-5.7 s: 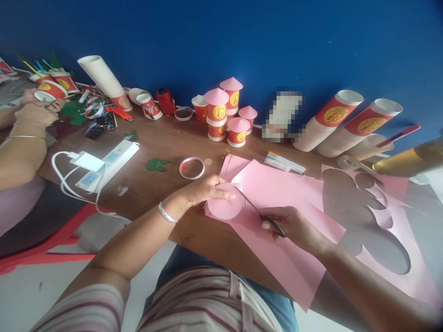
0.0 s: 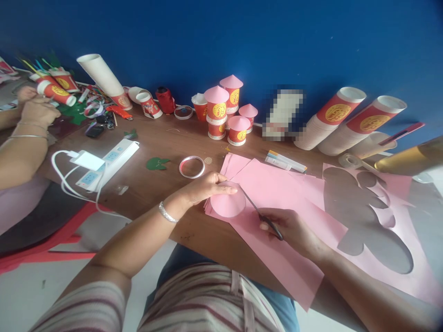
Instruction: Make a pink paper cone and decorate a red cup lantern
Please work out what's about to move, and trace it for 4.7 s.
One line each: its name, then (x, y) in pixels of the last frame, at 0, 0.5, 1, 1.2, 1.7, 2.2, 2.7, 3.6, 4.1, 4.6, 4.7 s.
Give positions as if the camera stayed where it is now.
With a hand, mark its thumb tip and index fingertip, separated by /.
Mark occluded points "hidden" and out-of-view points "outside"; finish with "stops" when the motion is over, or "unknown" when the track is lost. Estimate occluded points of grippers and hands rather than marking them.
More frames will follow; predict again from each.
pink paper circle: hidden (228, 202) (227, 202) (227, 201) (223, 182) (221, 175) (224, 183) (241, 244) (242, 254) (247, 251) (248, 218)
black-handled scissors: (260, 215) (261, 214) (261, 214) (261, 213) (260, 217) (284, 206) (281, 207) (301, 193) (290, 189) (281, 182) (278, 179)
right hand: (257, 223)/(251, 221) (258, 223)/(252, 222) (258, 222)/(257, 227) (259, 221)/(258, 226) (260, 223)/(252, 219) (288, 215)/(286, 202) (298, 217)/(285, 208) (312, 200)/(303, 193) (296, 198)/(291, 190) (287, 190)/(281, 180) (287, 187)/(281, 177)

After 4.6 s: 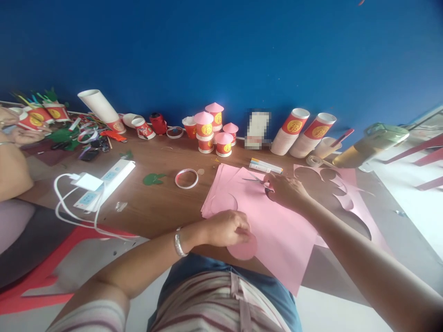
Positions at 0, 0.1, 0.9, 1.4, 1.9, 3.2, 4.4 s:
pink paper circle: (242, 245) (240, 216) (244, 174) (218, 163) (248, 178) (241, 177) (235, 170)
black-handled scissors: (265, 184) (262, 181) (271, 180) (259, 176) (273, 171) (258, 173) (255, 179)
stack of pink paper sheets: (266, 217) (266, 217) (262, 215) (254, 207) stops
left hand: (250, 237)/(243, 238) (248, 208)/(242, 212) (250, 168)/(238, 169) (223, 158)/(217, 162) (253, 168)/(248, 174) (245, 170)/(244, 173) (238, 164)/(238, 167)
right hand: (271, 190)/(265, 182) (269, 187)/(264, 179) (274, 188)/(270, 180) (262, 185)/(259, 177) (264, 174)/(269, 168) (250, 179)/(254, 176) (249, 184)/(248, 183)

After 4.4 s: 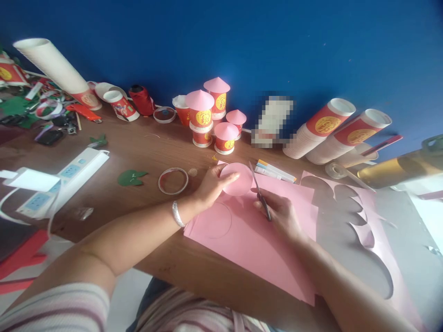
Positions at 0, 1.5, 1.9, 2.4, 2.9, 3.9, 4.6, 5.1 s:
pink paper circle: (236, 179) (237, 180) (237, 180) (243, 185) (251, 186) (245, 180) (243, 189) (238, 177)
black-handled scissors: (260, 193) (260, 193) (260, 192) (273, 186) (279, 184) (274, 185) (273, 185) (270, 186)
left hand: (242, 173)/(241, 174) (242, 174)/(241, 173) (242, 174)/(241, 173) (246, 179)/(245, 182) (252, 193)/(252, 185) (245, 181)/(241, 177) (248, 186)/(245, 186) (240, 172)/(236, 176)
right hand: (253, 201)/(250, 193) (252, 200)/(250, 193) (253, 200)/(251, 193) (257, 197)/(261, 187) (263, 193)/(267, 185) (260, 196)/(262, 186) (259, 196)/(261, 186) (259, 194)/(259, 185)

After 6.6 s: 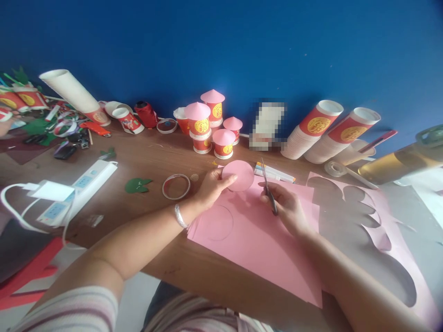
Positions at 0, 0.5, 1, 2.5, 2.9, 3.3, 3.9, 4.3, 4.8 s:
pink paper circle: (238, 175) (236, 172) (237, 174) (237, 174) (236, 174) (235, 170) (241, 202) (243, 203) (236, 219)
black-handled scissors: (268, 189) (262, 199) (260, 200) (258, 198) (258, 198) (266, 189) (267, 192) (269, 201) (272, 204)
left hand: (239, 175)/(236, 180) (236, 172)/(231, 180) (238, 174)/(233, 181) (236, 174)/(231, 181) (236, 173)/(234, 178) (235, 173)/(233, 171) (236, 191)/(244, 199) (233, 190)/(242, 200) (238, 190)/(243, 200)
right hand: (259, 194)/(257, 186) (261, 207)/(255, 196) (265, 208)/(252, 199) (268, 207)/(252, 199) (266, 205)/(253, 200) (270, 195)/(269, 189) (271, 193)/(262, 184) (277, 202)/(261, 191) (282, 187)/(276, 185)

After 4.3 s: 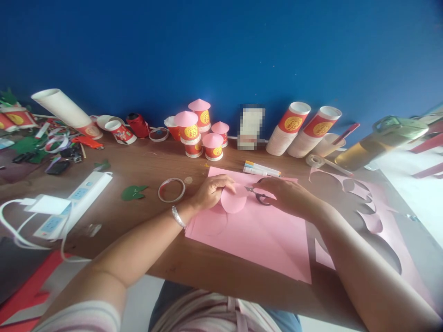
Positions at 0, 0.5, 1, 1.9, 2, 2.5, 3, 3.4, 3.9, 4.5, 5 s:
pink paper circle: (234, 198) (229, 213) hidden hidden hidden hidden hidden hidden hidden hidden hidden
white glue tube: (255, 171) (255, 171) (252, 172) (244, 178) (254, 171) (239, 182) (237, 185) (238, 185) (237, 184) (237, 186) (234, 188)
left hand: (225, 188)/(233, 196) (228, 187)/(234, 195) (230, 182)/(232, 182) (233, 183)/(235, 175) (233, 182)/(233, 175) (238, 186)/(234, 184) (239, 190)/(233, 187) (238, 190)/(231, 188) (238, 189)/(229, 188) stops
right hand: (266, 195)/(251, 187) (270, 181)/(265, 180) (261, 174)/(260, 174) (254, 176)/(251, 177) (261, 171)/(258, 175) (247, 182)/(245, 182) (248, 181)/(247, 187) (245, 183)/(245, 188) (246, 183)/(243, 184) (244, 185)/(244, 190) (245, 185)/(243, 193)

